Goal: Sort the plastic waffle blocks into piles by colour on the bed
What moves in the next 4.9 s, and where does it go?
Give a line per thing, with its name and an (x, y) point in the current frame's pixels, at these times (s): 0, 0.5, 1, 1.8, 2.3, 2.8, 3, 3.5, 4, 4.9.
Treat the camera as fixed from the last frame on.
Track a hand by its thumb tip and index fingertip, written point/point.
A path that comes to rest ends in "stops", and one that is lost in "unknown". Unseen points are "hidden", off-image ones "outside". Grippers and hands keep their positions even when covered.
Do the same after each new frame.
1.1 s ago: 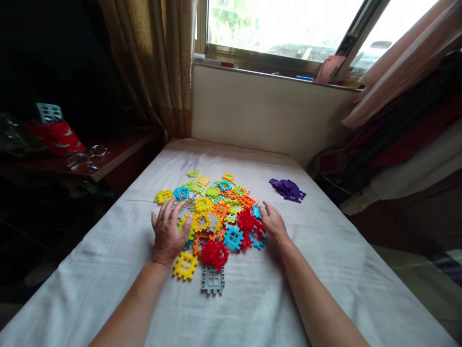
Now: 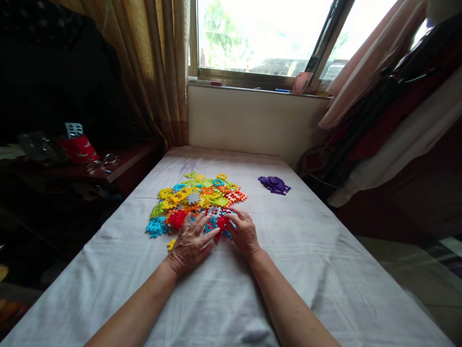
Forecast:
red square window block: (223, 225) (251, 210) (251, 211) (264, 213) (264, 213) hidden hidden hidden hidden hidden
red openwork waffle block: hidden hidden (221, 222) (220, 221) (229, 211) (265, 210) (264, 209) (264, 209) hidden hidden
red triangular waffle block: hidden hidden hidden hidden hidden (229, 229) (229, 229) (230, 229) (261, 208) (269, 210)
left hand: (209, 241)/(219, 231) (201, 233)/(205, 228) (200, 232)/(204, 227) (190, 224)/(191, 219) (186, 225)/(188, 218) unknown
right hand: (227, 220)/(223, 216) (255, 208)/(253, 211) (253, 209)/(253, 209) (220, 232)/(222, 219) (230, 221)/(233, 211) (268, 214)/(272, 211) (264, 213)/(266, 209) (230, 229)/(227, 224) (265, 210)/(265, 210) (242, 215)/(239, 212)

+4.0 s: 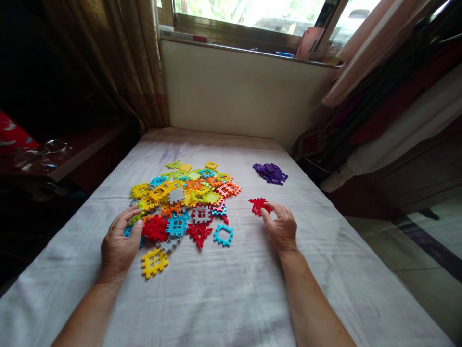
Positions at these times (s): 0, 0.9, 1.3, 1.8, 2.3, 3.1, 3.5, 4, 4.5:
red triangular waffle block: (258, 204) (268, 208) (268, 208) (268, 208) hidden hidden hidden hidden hidden
red cut-out waffle block: (219, 209) (219, 209) (217, 207) (224, 205) (265, 207) (263, 207) hidden hidden hidden
grey square window block: (201, 214) (201, 214) (201, 214) (201, 214) (201, 214) (204, 220) (202, 219) (217, 234) hidden
left hand: (140, 220)/(140, 212) (140, 220)/(140, 212) (146, 221)/(146, 214) stops
right hand: (262, 208)/(262, 206) (235, 214)/(233, 210) (215, 211)/(216, 198) (225, 211)/(230, 198) (264, 204)/(271, 204) (204, 231)/(203, 218) (204, 226)/(202, 216) (227, 224)/(218, 223) (192, 251)/(193, 237)

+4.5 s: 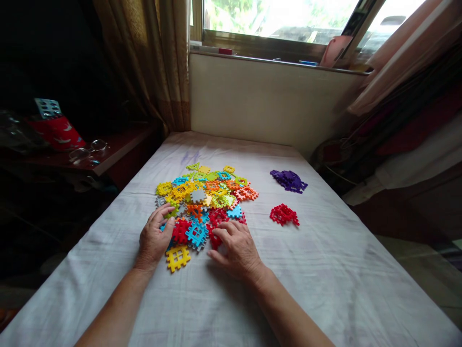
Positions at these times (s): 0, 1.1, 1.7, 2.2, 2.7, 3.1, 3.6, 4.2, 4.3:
red triangular waffle block: (217, 237) (287, 212) (286, 211) hidden hidden hidden hidden hidden hidden
red open triangular block: hidden (219, 236) (219, 236) (219, 234) (284, 210) (285, 212) hidden hidden hidden
red open triangular block: hidden hidden hidden hidden (242, 221) (242, 221) (245, 221) (268, 212) (278, 214)
right hand: (211, 249)/(212, 236) (281, 213)/(292, 212) (233, 237)/(231, 232) (226, 239)/(225, 236) (288, 214)/(289, 216) (293, 215)/(295, 216) (242, 223)/(244, 223) (274, 220)/(273, 219) (285, 219)/(285, 218)

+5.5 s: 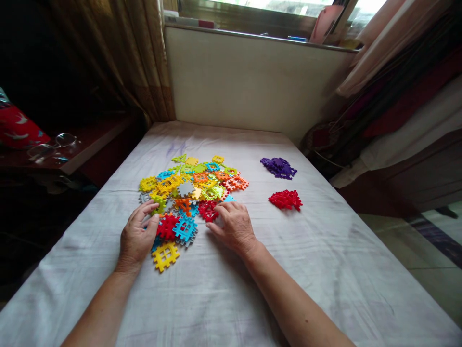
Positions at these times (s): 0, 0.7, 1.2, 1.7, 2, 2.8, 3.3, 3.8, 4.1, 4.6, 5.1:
red block with rounded opening: (209, 211) (272, 190) (274, 194) stops
red square window block: hidden (208, 208) (208, 208) (206, 206) (210, 208) (289, 200) (288, 202) (288, 202) hidden hidden hidden
blue square window block: (185, 227) (185, 227) (185, 227) (185, 227) (185, 227) (185, 227) (185, 227) (185, 227) (193, 228) (206, 226) (210, 220)
red square window block: (167, 227) (167, 227) (167, 227) (167, 227) (167, 227) (167, 227) (167, 227) (167, 227) (174, 230) (180, 227) (217, 217)
left hand: (157, 215)/(157, 207) (157, 215)/(158, 208) (158, 215)/(158, 208) (158, 215)/(160, 208) (164, 220)/(165, 212) (170, 229)/(168, 219) (170, 229)/(170, 218) (171, 229)/(171, 223) (178, 240)/(175, 218) (177, 236)/(176, 219) (183, 244)/(182, 219)
right hand: (208, 222)/(212, 213) (270, 195)/(273, 192) (250, 199)/(249, 198) (209, 213)/(209, 206) (212, 214)/(213, 214) (294, 203)/(289, 201) (297, 204)/(294, 200) (232, 221)/(225, 219) (192, 242)/(187, 225) (198, 233)/(200, 220) (225, 216)/(220, 213)

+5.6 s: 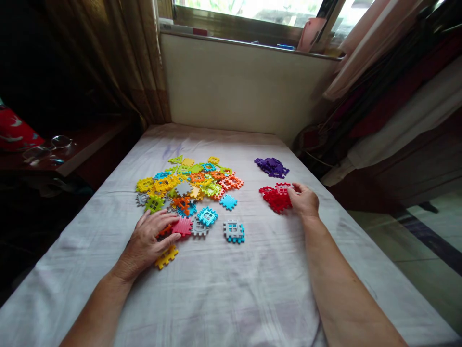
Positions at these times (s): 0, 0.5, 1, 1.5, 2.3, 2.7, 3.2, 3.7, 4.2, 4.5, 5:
solid red square block: (182, 227) (178, 223) (180, 226) (196, 218) (284, 189) (278, 190) (278, 190) hidden hidden hidden hidden
pile of red waffle blocks: (276, 198) (276, 198) (276, 198) (276, 198) (276, 198) (276, 198) (276, 198) (276, 198) (284, 193) (291, 192) (295, 190)
left hand: (180, 237)/(178, 220) (174, 229)/(169, 213) (177, 233)/(170, 209) (177, 228)/(177, 220) (175, 229)/(177, 220) (163, 218)/(156, 205) (158, 215)/(149, 201) (155, 211)/(148, 200) stops
right hand: (288, 188)/(290, 185) (247, 199)/(241, 197) (178, 240)/(177, 218) (200, 220)/(195, 216) (288, 186)/(291, 186) (253, 203)/(253, 195) (197, 202)/(198, 188) (213, 178)/(214, 175) (249, 190)/(251, 185) (270, 189)/(271, 188) (272, 182)/(276, 182)

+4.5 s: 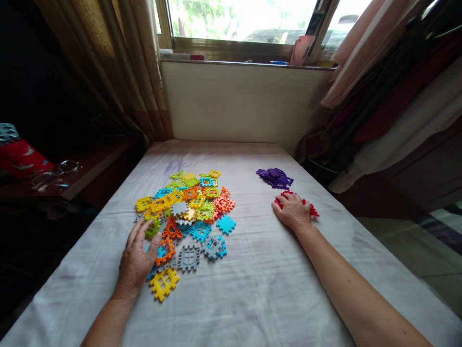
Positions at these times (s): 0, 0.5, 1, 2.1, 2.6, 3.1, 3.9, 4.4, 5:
heap of mixed-colour waffle blocks: (184, 214) (184, 214) (184, 214) (184, 214) (184, 214) (184, 214) (192, 222) (191, 222) (195, 225)
pile of red waffle blocks: (297, 205) (302, 202) (305, 198) (293, 188) (292, 187) (298, 192) stops
pile of purple waffle blocks: (275, 178) (275, 178) (273, 169) stops
left hand: (157, 234)/(152, 222) (157, 234)/(152, 223) (156, 236)/(153, 223) (158, 235)/(153, 223) (157, 237)/(153, 223) (157, 235)/(153, 222) (188, 206)/(183, 198) (188, 174)/(178, 171) (205, 220)/(202, 203)
right hand: (275, 202)/(275, 200) (276, 195)/(281, 193) (262, 181)/(268, 178) (281, 188)/(288, 183) (280, 181)/(285, 183) (222, 201)/(224, 189) (240, 218)/(238, 211) stops

